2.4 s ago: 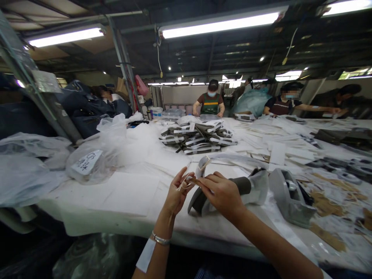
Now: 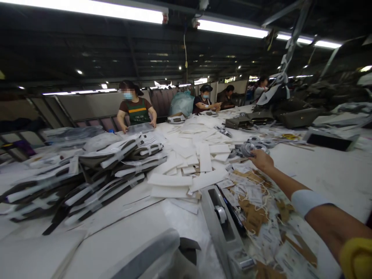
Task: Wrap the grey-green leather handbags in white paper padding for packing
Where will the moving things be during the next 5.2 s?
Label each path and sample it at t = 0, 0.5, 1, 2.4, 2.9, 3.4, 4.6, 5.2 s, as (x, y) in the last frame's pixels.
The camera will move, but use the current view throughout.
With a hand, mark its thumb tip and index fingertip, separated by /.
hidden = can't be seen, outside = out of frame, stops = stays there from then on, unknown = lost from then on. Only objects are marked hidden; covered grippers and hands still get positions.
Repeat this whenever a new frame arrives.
grey-green handbag with white padding: (169, 262) (169, 262) outside hidden hidden hidden (158, 249) (162, 244)
coiled grey-green shoulder strap: (250, 149) outside hidden hidden hidden hidden hidden hidden
small brown-backed paper strip: hidden hidden hidden (310, 258) (310, 258) (371, 278) hidden hidden
right hand: (247, 154)/(248, 154) outside unknown

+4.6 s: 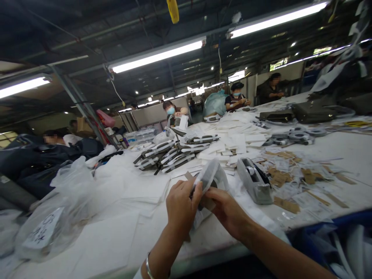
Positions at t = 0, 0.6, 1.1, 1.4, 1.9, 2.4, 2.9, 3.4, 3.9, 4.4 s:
grey-green handbag with white padding: (209, 190) (212, 189) (211, 197) (216, 194) (218, 188) (220, 181) (216, 194) (210, 194) (209, 192) (211, 189)
small brown-backed paper strip: (205, 201) (210, 199) (214, 196) (208, 198) (199, 201) (202, 195) (204, 189) (197, 185) (196, 186) (203, 188)
left hand: (198, 184)/(199, 190) (201, 189)/(193, 172) (205, 188)/(203, 185) (206, 191)/(204, 188) (206, 196)/(208, 187) (205, 201)/(204, 179) (208, 193)/(201, 183) (203, 188)/(196, 180) (201, 187)/(194, 180) (206, 193)/(200, 184)
right hand: (203, 192)/(200, 194) (207, 186)/(202, 184) (217, 183)/(208, 186) (215, 196)/(207, 190) (210, 191)/(207, 190) (210, 192)/(211, 195) (214, 193)/(208, 189) (260, 174)/(259, 181) (267, 196)/(270, 199) (226, 196)/(223, 198)

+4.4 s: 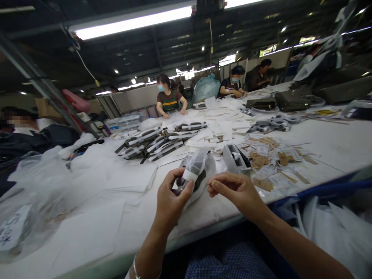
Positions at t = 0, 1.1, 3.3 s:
grey-green handbag with white padding: (197, 177) (203, 171) (171, 126)
small brown-backed paper strip: (189, 176) (195, 182) hidden
left hand: (192, 182)/(186, 172) (196, 187)/(192, 179) (178, 137)/(172, 131)
right hand: (212, 183)/(209, 186) (203, 183)/(199, 182) unknown

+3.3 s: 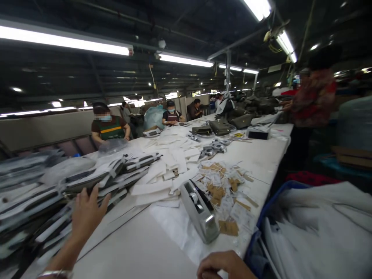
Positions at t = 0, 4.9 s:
left hand: (109, 194)/(98, 185) outside

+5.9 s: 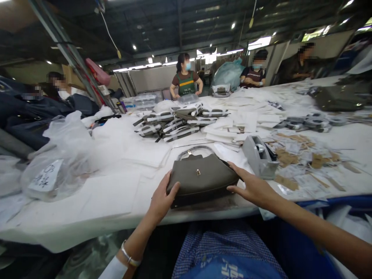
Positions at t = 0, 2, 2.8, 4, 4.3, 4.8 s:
grey-green handbag with gold clasp: (201, 178) (193, 175) stops
white padding sheet: (113, 186) (99, 189) (185, 177) (193, 170) (197, 170) (195, 172)
right hand: (227, 185)/(225, 161) (120, 174)/(122, 169) (205, 182)/(211, 179) (202, 187)/(193, 175) (203, 185)/(195, 172) (204, 185)/(198, 180)

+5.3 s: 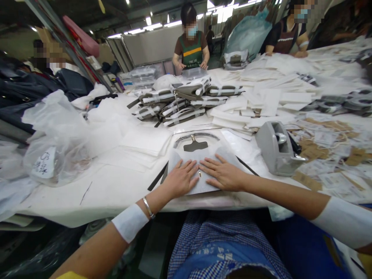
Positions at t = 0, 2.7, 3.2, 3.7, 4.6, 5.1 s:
white padding sheet: (198, 172) hidden hidden (206, 166) (196, 179) (196, 179)

